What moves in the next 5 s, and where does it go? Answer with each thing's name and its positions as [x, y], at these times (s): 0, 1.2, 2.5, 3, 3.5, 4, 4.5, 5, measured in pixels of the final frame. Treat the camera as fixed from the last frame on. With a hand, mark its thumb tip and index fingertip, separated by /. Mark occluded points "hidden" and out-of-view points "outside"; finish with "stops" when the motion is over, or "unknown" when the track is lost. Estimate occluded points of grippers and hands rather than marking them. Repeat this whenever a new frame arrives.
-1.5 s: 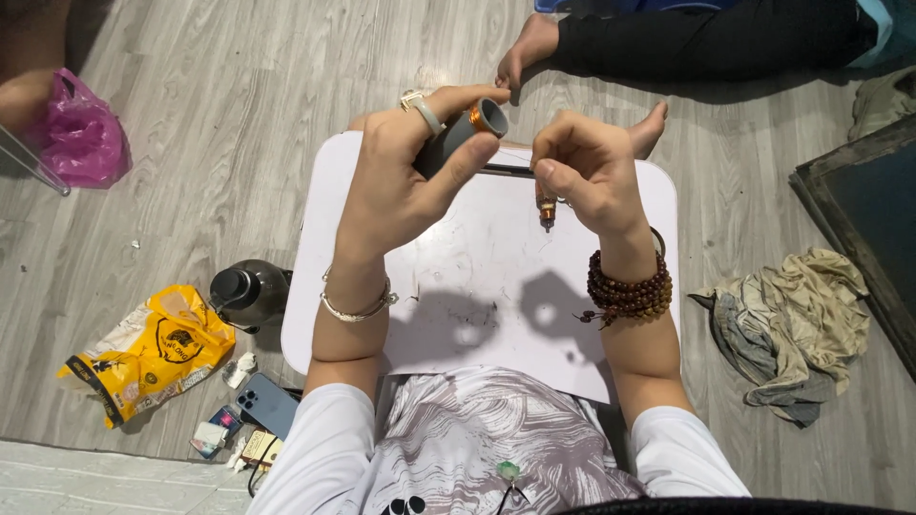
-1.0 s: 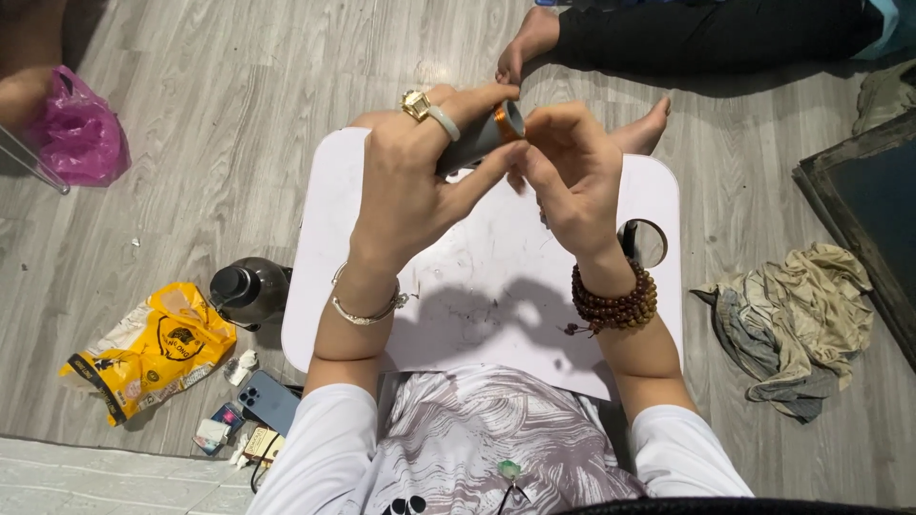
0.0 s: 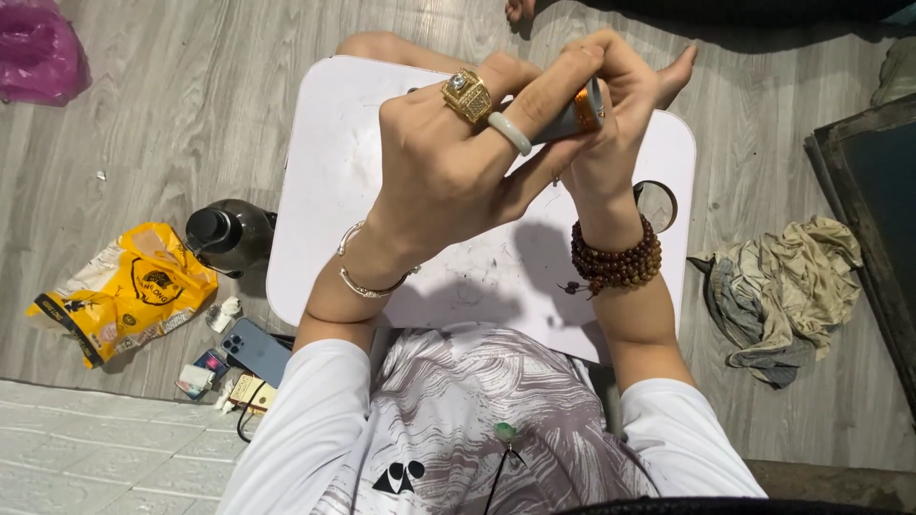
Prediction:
gray plastic tube wound with copper wire: [561, 114] [476, 118] [313, 301] [291, 420] [237, 414] [508, 153] [536, 168] [512, 122]
left hand: [589, 122]/[592, 51] [532, 119]/[509, 55] [382, 277]/[304, 251] [301, 424]/[317, 327] [335, 410]/[272, 346] [571, 170]/[555, 90] [586, 197]/[588, 124] [532, 137]/[505, 127]
right hand: [595, 78]/[688, 19] [502, 74]/[501, 81] [523, 106]/[521, 114] [532, 115]/[532, 126] [534, 123]/[533, 127] [568, 163]/[560, 94] [593, 172]/[575, 168] [556, 113]/[559, 120]

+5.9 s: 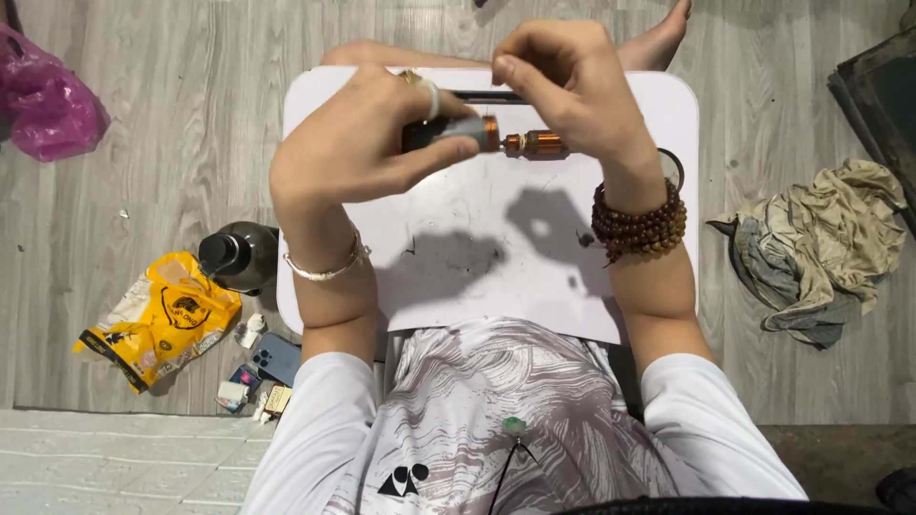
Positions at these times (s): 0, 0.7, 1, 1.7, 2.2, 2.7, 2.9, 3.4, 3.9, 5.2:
gray plastic tube wound with copper wire: [451, 134] [448, 30] [444, 106] [441, 52] [403, 66] [403, 60] [421, 57] [416, 40] [420, 129] [424, 104]
copper motor armature with shaft: [542, 145] [542, 145] [548, 220] [553, 274] stops
left hand: [469, 151]/[468, 127] [466, 32]/[441, 22] [477, 113]/[461, 100] [472, 52]/[455, 51] [435, 77]/[435, 36] [441, 84]/[438, 18] [455, 68]/[439, 5] [452, 50]/outside [451, 154]/[456, 103] [440, 113]/[424, 90]

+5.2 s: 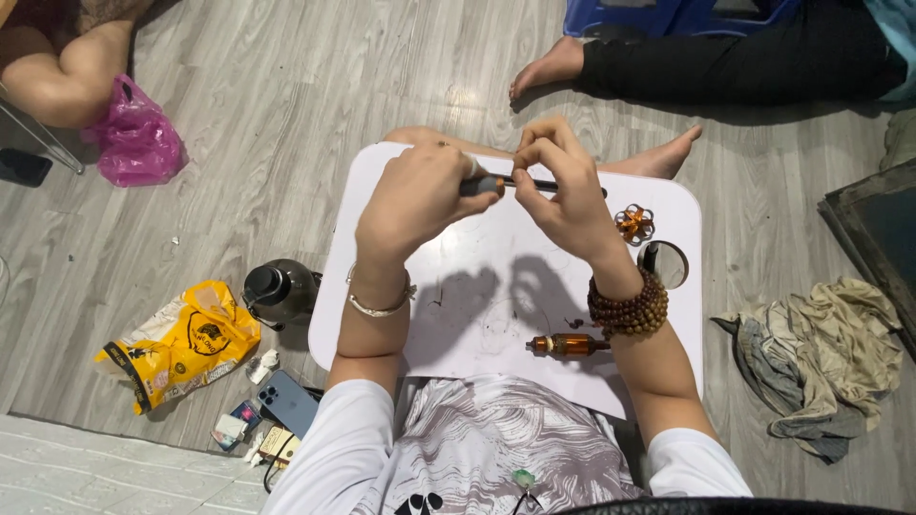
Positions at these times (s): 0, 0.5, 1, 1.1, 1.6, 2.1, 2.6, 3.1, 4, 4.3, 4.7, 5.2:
gray plastic tube wound with copper wire: [477, 186] [497, 181] [489, 137] [503, 179] [498, 149] [501, 195] [486, 119] [484, 168] [501, 154] [481, 217] [498, 171] [498, 155]
left hand: [489, 194]/[478, 176] [519, 198]/[517, 169] [523, 154]/[520, 114] [529, 193]/[528, 159] [507, 163]/[504, 130] [530, 215]/[527, 180] [511, 131]/[504, 93] [497, 185]/[491, 159] [523, 172]/[520, 134] [499, 240]/[498, 211] [520, 188]/[516, 150] [522, 169]/[518, 133]
right hand: [515, 169]/[519, 174] [533, 159]/[531, 162] [533, 161]/[531, 171] [540, 159]/[536, 168] [535, 151]/[528, 159] [531, 186]/[527, 190] [526, 179]/[520, 191] [520, 180]/[520, 189] [522, 171]/[510, 184] [520, 183]/[517, 196] [530, 168]/[522, 181] [525, 175]/[519, 174]

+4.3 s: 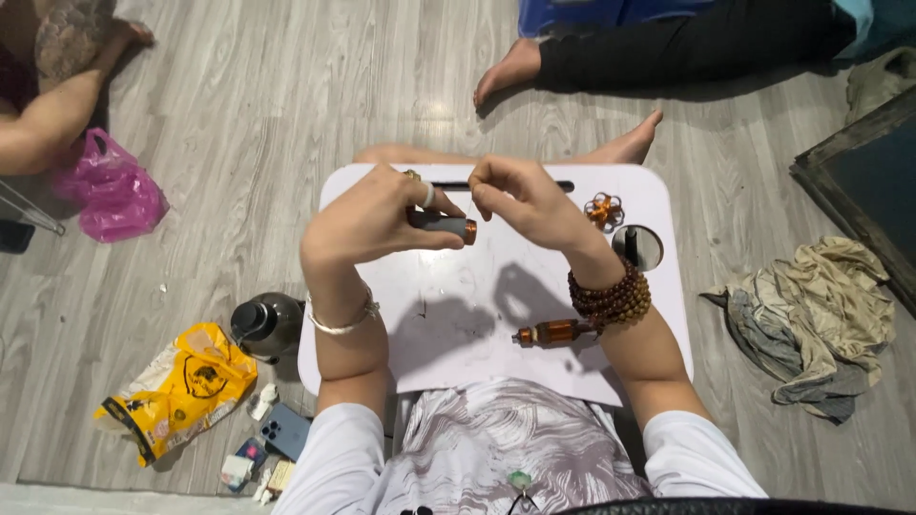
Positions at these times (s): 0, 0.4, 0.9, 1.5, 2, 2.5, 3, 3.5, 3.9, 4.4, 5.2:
gray plastic tube wound with copper wire: [441, 226] [448, 179] [444, 164] [453, 163] [442, 169] [449, 181] [446, 158] [457, 135] [462, 136] [458, 137] [426, 143]
copper motor armature with shaft: [555, 333] [555, 333] [555, 333] [555, 333] [522, 342] [500, 352] [500, 329] [478, 298] [457, 298] stops
left hand: [461, 246]/[457, 217] [472, 193]/[463, 156] [470, 174]/[460, 140] [477, 174]/[465, 140] [463, 177]/[446, 153] [475, 203]/[470, 169] [458, 164]/[439, 139] [476, 132]/[458, 96] [484, 138]/[465, 100] [473, 143]/[465, 101] [459, 150]/[438, 112]
right hand: [474, 187]/[474, 201] [482, 172]/[476, 185] [476, 180]/[471, 180] [485, 171]/[479, 178] [481, 172]/[484, 174] [491, 182]/[487, 178] [478, 154]/[478, 146] [494, 146]/[491, 150] [490, 150]/[489, 153] [509, 163]/[494, 136] [537, 143]/[533, 151]

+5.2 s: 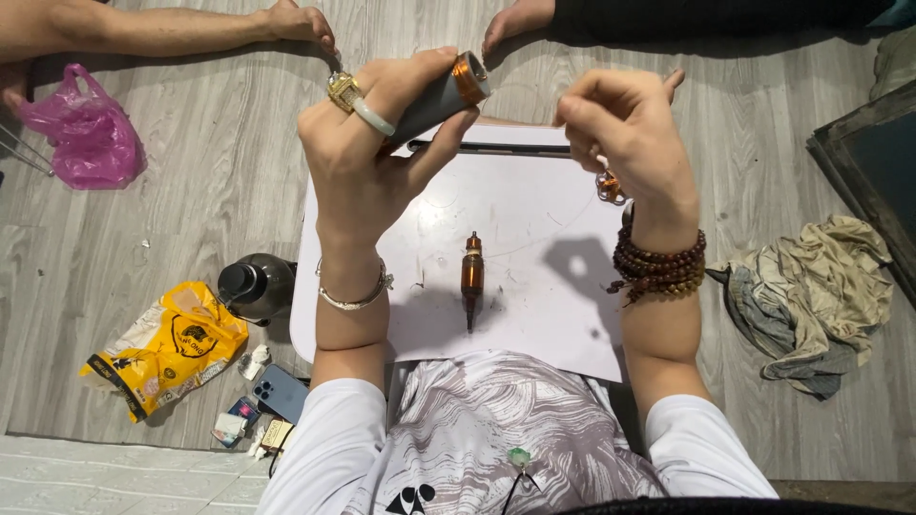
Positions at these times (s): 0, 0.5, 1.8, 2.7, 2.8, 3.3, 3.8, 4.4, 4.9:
gray plastic tube wound with copper wire: [439, 99] [473, 113] [492, 111] [487, 120] [484, 118] [478, 124] [435, 119] [379, 98] [389, 96]
left hand: [476, 108]/[455, 61] [496, 111]/[489, 69] [510, 100]/[523, 87] [502, 109]/[517, 112] [499, 105]/[514, 109] [494, 111]/[504, 115] [475, 117]/[442, 81] [430, 89]/[382, 29] [436, 87]/[394, 29]
right hand: [562, 103]/[557, 113] [517, 145]/[533, 99] [546, 139]/[543, 127] [518, 109]/[510, 119] [515, 105]/[508, 116] [498, 105]/[497, 112] [509, 104]/[507, 100] [533, 103]/[536, 96] [542, 98]/[535, 89]

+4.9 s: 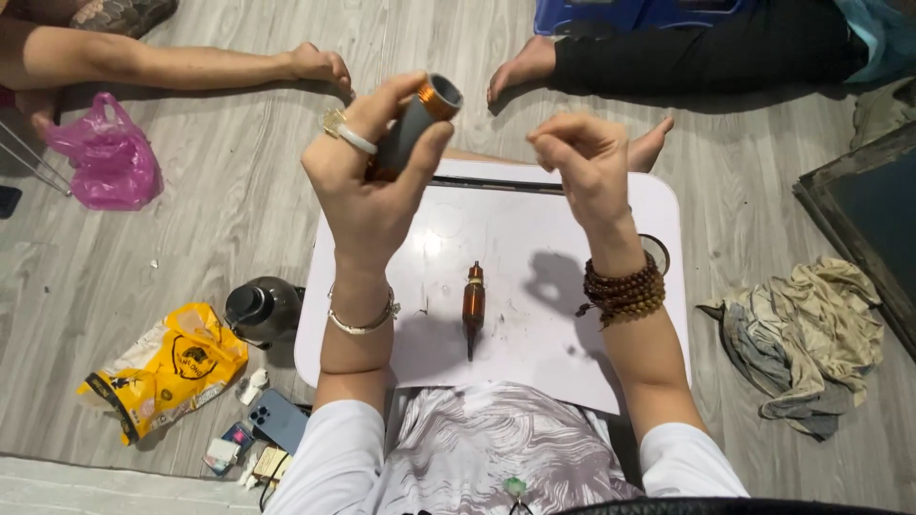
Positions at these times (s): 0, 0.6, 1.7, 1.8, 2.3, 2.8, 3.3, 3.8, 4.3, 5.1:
gray plastic tube wound with copper wire: [412, 130] [495, 161] [508, 169] [507, 171] [493, 173] [481, 192] [443, 195] [419, 191] [425, 184] [488, 190]
left hand: [455, 124]/[422, 73] [515, 156]/[507, 115] [529, 180]/[520, 142] [528, 183]/[518, 143] [522, 189]/[502, 144] [511, 204]/[492, 162] [483, 206]/[454, 160] [454, 203]/[419, 160] [468, 198]/[446, 145] [522, 211]/[514, 157]
right hand: [547, 137]/[541, 130] [539, 169]/[532, 161] [541, 173]/[543, 163] [540, 172]/[542, 161] [527, 149]/[530, 147] [526, 137]/[526, 134] [527, 139]/[525, 139] [522, 143]/[519, 143] [510, 176]/[503, 160] [549, 192]/[545, 184]

